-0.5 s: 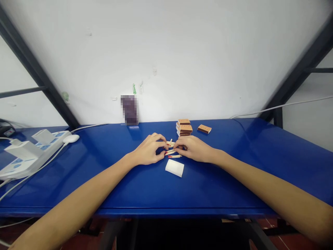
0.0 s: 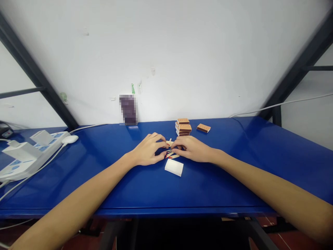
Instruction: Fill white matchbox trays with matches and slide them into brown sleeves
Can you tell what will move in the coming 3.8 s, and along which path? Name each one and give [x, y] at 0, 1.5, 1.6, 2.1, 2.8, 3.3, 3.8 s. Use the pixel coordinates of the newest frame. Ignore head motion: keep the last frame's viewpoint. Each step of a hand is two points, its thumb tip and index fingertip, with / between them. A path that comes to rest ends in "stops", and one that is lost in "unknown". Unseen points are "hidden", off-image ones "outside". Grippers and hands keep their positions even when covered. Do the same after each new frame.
left hand: [166, 152]/[168, 150] [161, 147]/[165, 149] [161, 147]/[166, 148] [162, 147]/[166, 147] [158, 148]/[166, 146] stops
right hand: [173, 150]/[172, 151] [171, 158]/[175, 156] [171, 156]/[174, 156] [177, 147]/[170, 148] stops

